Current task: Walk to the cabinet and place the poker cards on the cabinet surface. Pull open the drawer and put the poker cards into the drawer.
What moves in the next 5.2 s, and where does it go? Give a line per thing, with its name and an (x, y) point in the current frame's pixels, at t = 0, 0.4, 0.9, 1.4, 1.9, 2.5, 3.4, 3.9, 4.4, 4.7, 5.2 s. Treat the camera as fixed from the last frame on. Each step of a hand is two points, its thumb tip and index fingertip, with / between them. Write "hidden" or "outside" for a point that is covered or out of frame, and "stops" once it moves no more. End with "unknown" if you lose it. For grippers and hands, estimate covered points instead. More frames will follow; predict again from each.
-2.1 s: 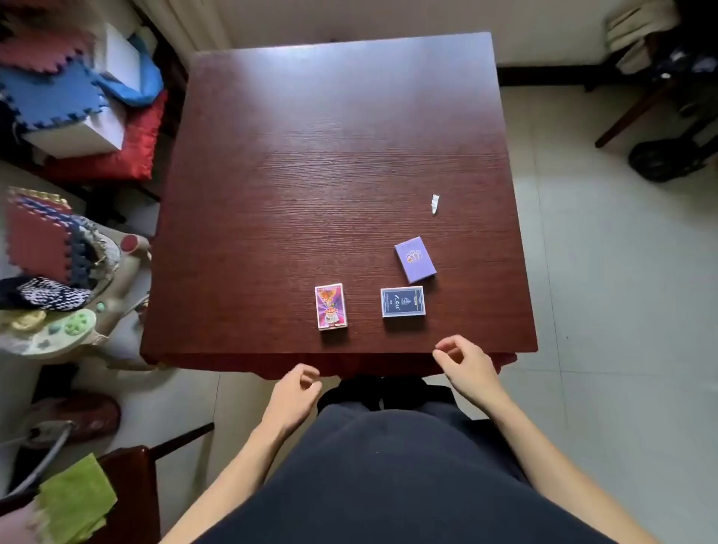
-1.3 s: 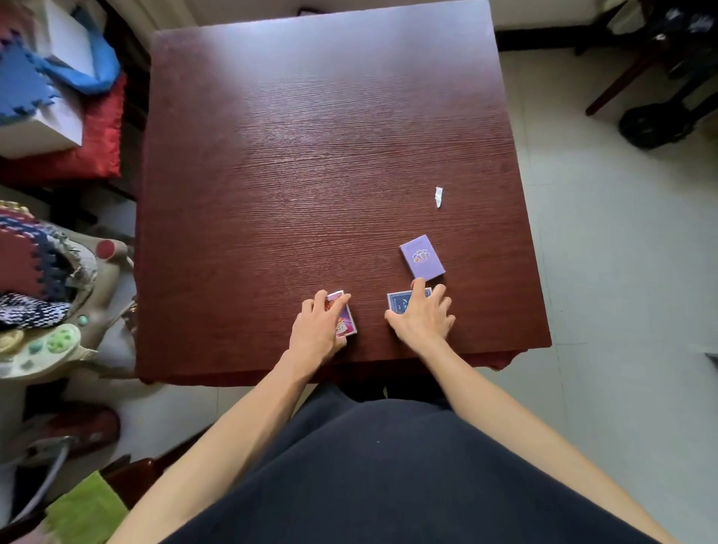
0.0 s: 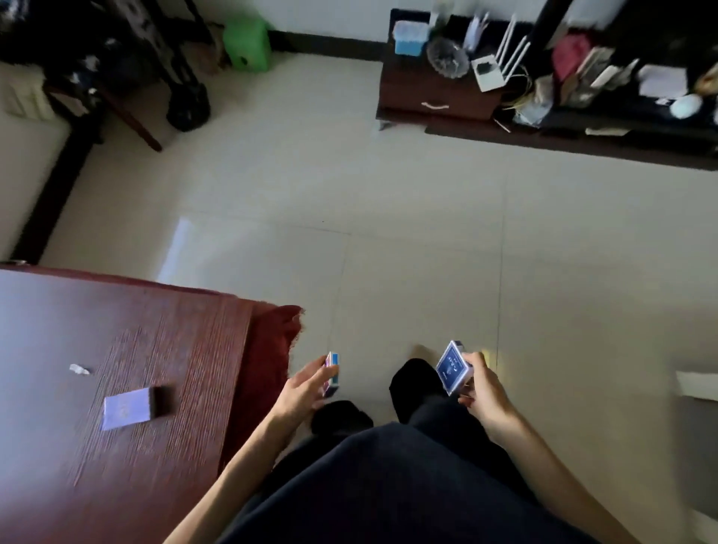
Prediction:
pink and magenta playing card box: (331, 375) (422, 304) (418, 214) (442, 111) (454, 31) outside (428, 14) (399, 63) (397, 81) stops
dark blue playing card box: (453, 368) (526, 324) (529, 239) (539, 151) (539, 71) (511, 21) (466, 19) (421, 62) (415, 79) stops
left hand: (335, 371)/(338, 363) (431, 303)/(426, 308) (423, 205)/(427, 218) (446, 95)/(449, 107) (460, 16)/(464, 26) outside outside/(417, 10) (407, 57)/(392, 51) (402, 80)/(393, 67) (405, 76)/(393, 63) (410, 90)/(409, 94)
right hand: (462, 360)/(447, 373) (543, 316)/(520, 328) (545, 222)/(526, 238) (555, 126)/(533, 150) (557, 34)/(534, 64) outside/(504, 11) outside/(465, 4) (415, 43)/(423, 53) (406, 68)/(418, 67) (411, 62)/(422, 63) (436, 107)/(440, 102)

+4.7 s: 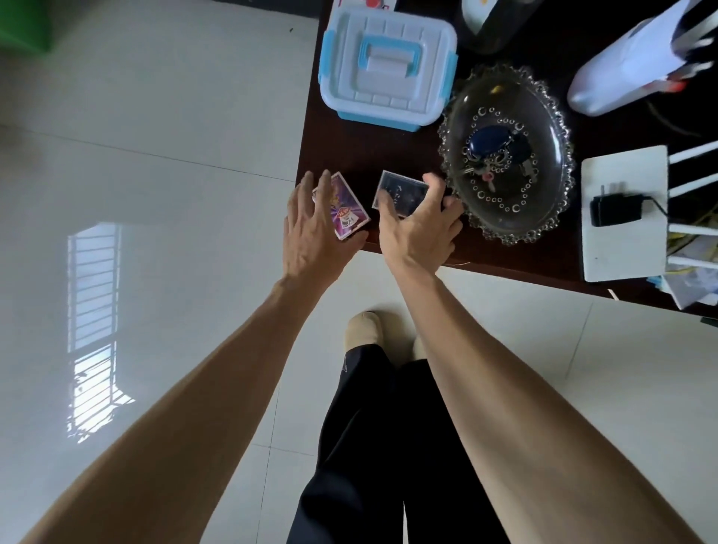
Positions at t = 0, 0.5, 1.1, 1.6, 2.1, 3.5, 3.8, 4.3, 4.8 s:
pink and magenta playing card box: (341, 206) (340, 204) (340, 204) (340, 204) (340, 204) (340, 204) (340, 204) (344, 205) (362, 272)
dark blue playing card box: (402, 195) (402, 195) (402, 195) (402, 195) (402, 195) (402, 195) (402, 195) (397, 192) (425, 264)
dark wooden drawer: (458, 261) (458, 261) (450, 263) (451, 290) (438, 306) (421, 361) stops
left hand: (364, 231)/(326, 179) (378, 266)/(379, 265) (395, 252)/(392, 247) (383, 277)/(378, 277) (378, 296)/(373, 296) (354, 300)/(334, 284) (361, 241)/(334, 185) (345, 240)/(347, 181) (382, 297)/(358, 248)
right hand: (383, 195)/(423, 182) (451, 303)/(465, 269) (441, 300)/(456, 265) (466, 296)/(458, 305) (535, 329)/(519, 338) (432, 304)/(440, 281) (400, 225)/(394, 178) (415, 216)/(381, 179) (413, 290)/(425, 241)

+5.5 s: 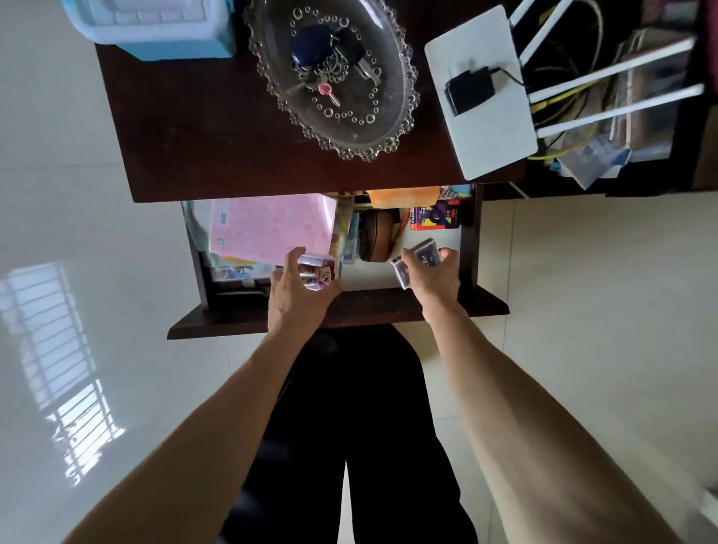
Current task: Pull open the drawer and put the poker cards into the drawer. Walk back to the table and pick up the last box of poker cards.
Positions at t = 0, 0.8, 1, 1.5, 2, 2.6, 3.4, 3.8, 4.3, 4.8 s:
pink and magenta playing card box: (315, 271) (343, 256) (341, 255) (339, 270) (355, 294) (411, 276) (427, 271) (433, 269) (447, 283) (447, 283)
dark blue playing card box: (416, 261) (439, 245) stops
left hand: (340, 283)/(304, 249) (362, 271)/(333, 233) (359, 271)/(330, 232) (352, 296)/(324, 233) (357, 326)/(355, 232) (330, 307)/(326, 293) (329, 308)/(326, 299) (328, 310)/(327, 314) (249, 436)/(241, 453) unknown
right hand: (405, 250)/(436, 252) (434, 242)/(448, 252) (427, 245)/(446, 249) (397, 249)/(408, 239) (352, 314)/(348, 259) (391, 291)/(425, 264) (429, 285)/(446, 269) (428, 284)/(446, 270) (473, 382)/(473, 380) unknown

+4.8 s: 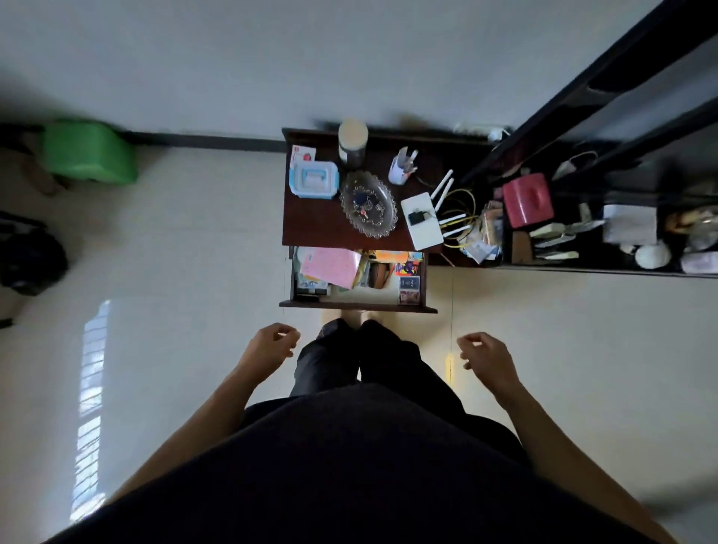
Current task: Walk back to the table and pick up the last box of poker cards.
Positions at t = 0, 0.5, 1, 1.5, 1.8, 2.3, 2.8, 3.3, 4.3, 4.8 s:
left hand: (296, 336)/(297, 339) (267, 389)/(271, 387) outside outside outside outside outside outside outside outside
right hand: (460, 343)/(459, 348) (459, 326)/(462, 331) (372, 374)/(378, 375) outside outside outside outside outside outside outside

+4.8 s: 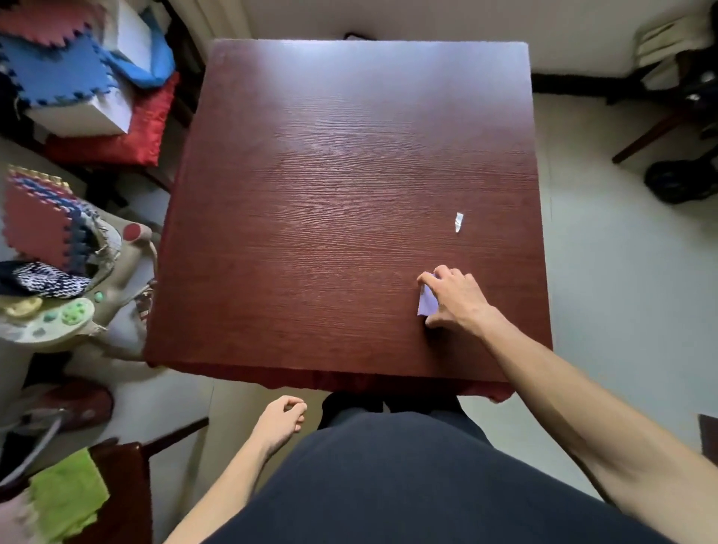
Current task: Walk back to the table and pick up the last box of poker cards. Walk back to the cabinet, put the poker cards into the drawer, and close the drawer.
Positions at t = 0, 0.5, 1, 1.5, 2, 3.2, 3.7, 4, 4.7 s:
lavender playing card box: (432, 298) (507, 446) outside outside outside outside outside outside outside
left hand: (301, 410)/(304, 411) (333, 403)/(331, 408) (470, 477)/(470, 481) outside/(558, 540) outside outside outside outside outside
right hand: (428, 326)/(423, 286) (504, 443)/(517, 431) outside outside outside outside outside outside outside

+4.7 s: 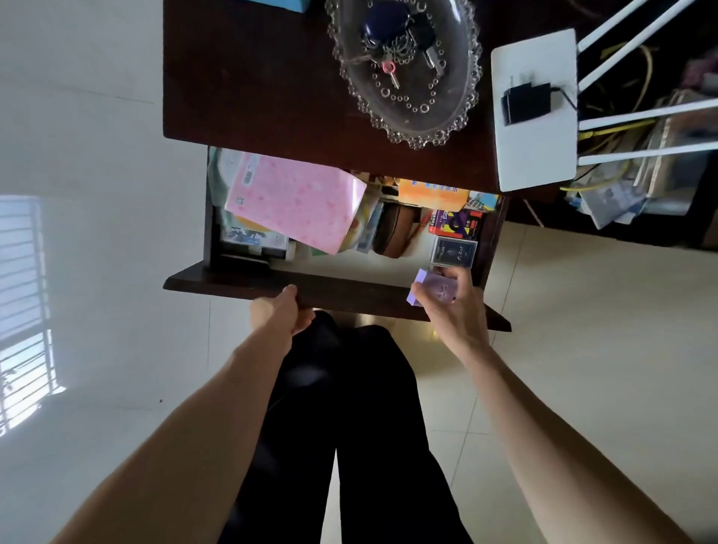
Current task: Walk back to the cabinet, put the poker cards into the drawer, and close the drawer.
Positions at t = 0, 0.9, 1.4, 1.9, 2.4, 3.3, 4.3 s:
lavender playing card box: (434, 288) (443, 277) (443, 277) (454, 285) (454, 285) (454, 285) hidden
dark wooden drawer: (337, 295) (337, 295) (337, 295) (348, 297) (349, 297) (358, 255) (368, 181)
left hand: (294, 289)/(299, 305) (293, 289)/(301, 307) (292, 288)/(301, 306) (283, 301)/(274, 302) (260, 305)/(248, 290) (266, 257)/(249, 250) (280, 178)/(279, 161)
right hand: (413, 286)/(436, 277) (430, 286)/(455, 267) (433, 287)/(462, 265) (439, 318)/(436, 316) (440, 322)/(434, 325) (452, 279)/(449, 280) (478, 210)/(468, 198)

